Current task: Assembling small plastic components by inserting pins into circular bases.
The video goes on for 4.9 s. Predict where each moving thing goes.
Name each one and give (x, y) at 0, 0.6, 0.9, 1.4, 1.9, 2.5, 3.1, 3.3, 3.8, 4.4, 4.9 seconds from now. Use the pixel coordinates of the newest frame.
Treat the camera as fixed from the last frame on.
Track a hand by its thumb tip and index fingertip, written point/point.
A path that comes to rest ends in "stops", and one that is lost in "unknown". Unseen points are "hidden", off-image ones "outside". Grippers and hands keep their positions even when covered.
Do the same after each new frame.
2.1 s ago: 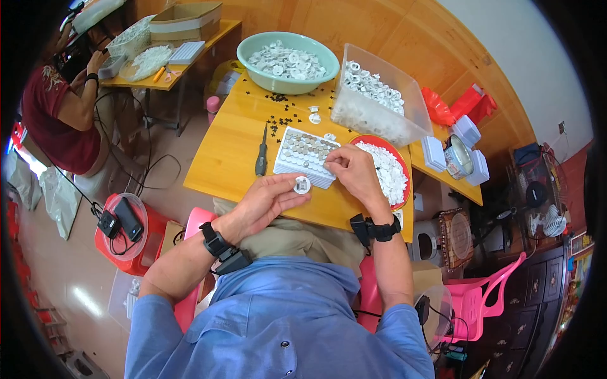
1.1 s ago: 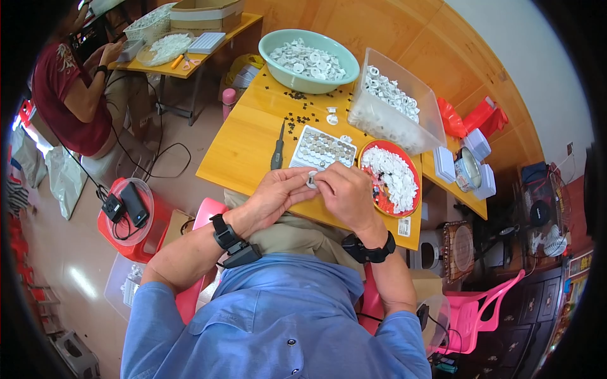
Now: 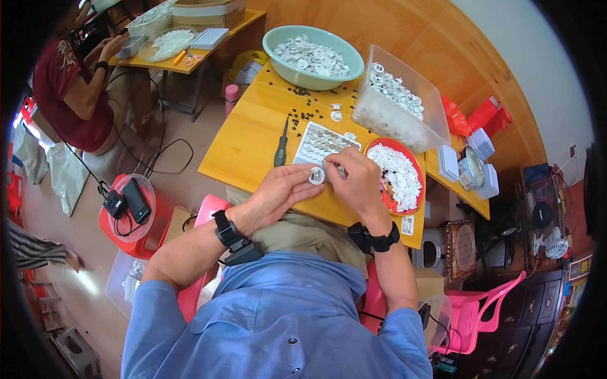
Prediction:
small white plastic cover: hidden hidden hidden hidden hidden hidden hidden hidden (357, 163) (321, 175) hidden
right hand: (331, 164)/(331, 163) (323, 174)/(324, 174) (325, 174)/(324, 172) (320, 176)/(325, 175) (333, 169)/(332, 168) (400, 164)/(400, 161) (400, 172)/(398, 165) (399, 169)/(400, 167) (363, 162)/(359, 160) (328, 176)/(327, 172) (325, 179)/(323, 172)

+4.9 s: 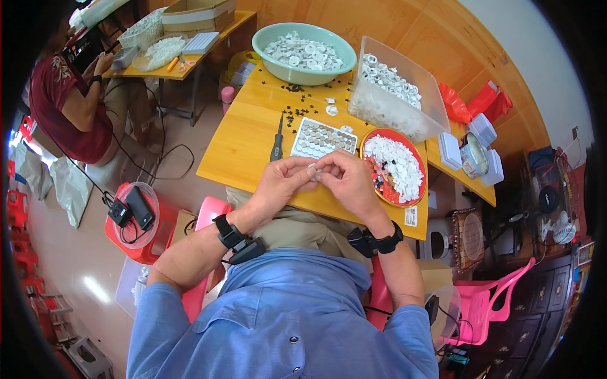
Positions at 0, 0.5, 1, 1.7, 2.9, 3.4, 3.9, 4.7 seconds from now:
white round plastic base: (314, 171) (315, 173) (311, 175) (315, 169) (317, 159) (324, 169) hidden hidden
left hand: (311, 169)/(319, 163) (311, 170)/(315, 166) (309, 171)/(310, 169) (308, 171)/(317, 160) (308, 163)/(316, 152) (318, 170)/(320, 153) (325, 185)/(329, 188) (323, 185)/(327, 190)
right hand: (322, 174)/(319, 167) (324, 172)/(321, 169) (319, 173)/(318, 170) (322, 172)/(323, 167) (320, 166)/(322, 160) (335, 167)/(334, 162) (345, 112)/(342, 110) (356, 127)/(349, 123)

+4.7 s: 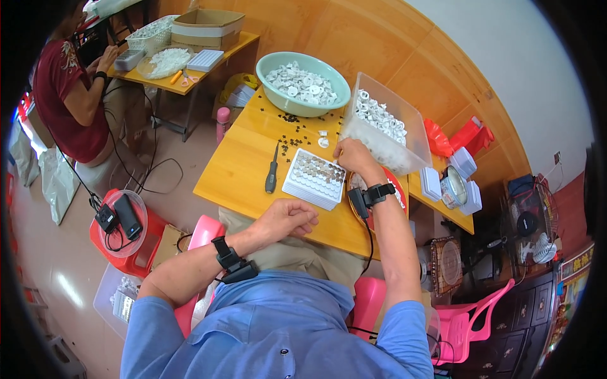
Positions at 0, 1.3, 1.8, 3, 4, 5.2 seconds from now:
white round plastic base: (337, 161) (304, 188) (305, 189) (302, 189) (302, 188) (298, 185)
left hand: (312, 213)/(315, 218) (299, 190)/(298, 186) (296, 187)/(307, 182) stops
right hand: (344, 159)/(338, 155) (317, 185)/(315, 178) (327, 181)/(325, 179) (331, 183)/(331, 181) (311, 190)/(312, 187) (310, 192)/(309, 192)

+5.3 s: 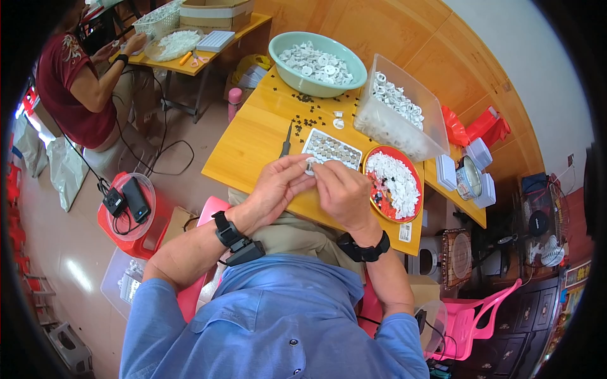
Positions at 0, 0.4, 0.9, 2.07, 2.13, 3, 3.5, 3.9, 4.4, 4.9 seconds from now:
white round plastic base: (311, 166) (290, 144) (298, 152) (311, 163) (310, 163) (312, 169) (311, 170) (310, 169) (312, 170) (315, 173)
left hand: (304, 164)/(313, 159) (280, 142)/(288, 137) (288, 149)/(297, 145) (301, 160)/(312, 154) (301, 160)/(311, 154) (305, 164)/(314, 161) (304, 166)/(312, 162) (301, 165)/(310, 161) (305, 167)/(313, 161) (307, 169)/(317, 164)
right hand: (324, 172)/(321, 170) (328, 165)/(316, 155) (325, 162)/(320, 159) (321, 164)/(320, 160) (320, 164)/(320, 161) (321, 168)/(322, 164) (320, 170)/(320, 166) (318, 170)/(318, 165) (320, 168)/(322, 167) (325, 165)/(324, 164)

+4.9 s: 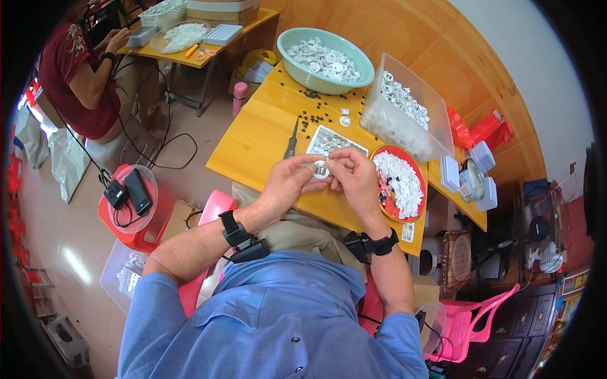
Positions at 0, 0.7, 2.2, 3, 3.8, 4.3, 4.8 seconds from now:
small white plastic cover: hidden hidden hidden hidden (358, 161) (336, 171) (327, 171)
right hand: (331, 162)/(331, 161) (363, 153)/(360, 148) (392, 176)/(393, 168) (398, 169)/(401, 169) (362, 162)/(360, 155) (340, 172)/(336, 169) (334, 173)/(334, 170)

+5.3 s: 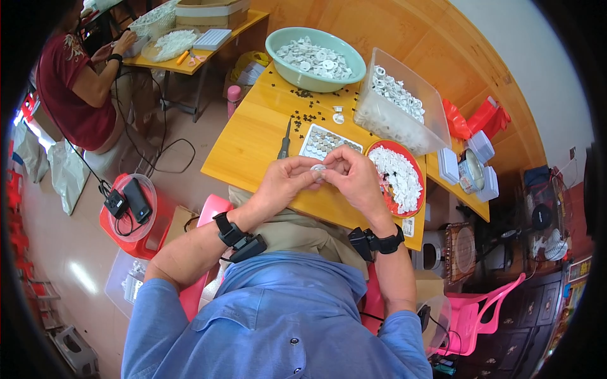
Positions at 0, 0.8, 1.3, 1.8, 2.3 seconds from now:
left hand: (316, 172)/(322, 164) (310, 171)/(311, 169) (312, 172)/(319, 160) (311, 169)/(317, 159) (308, 165)/(319, 155)

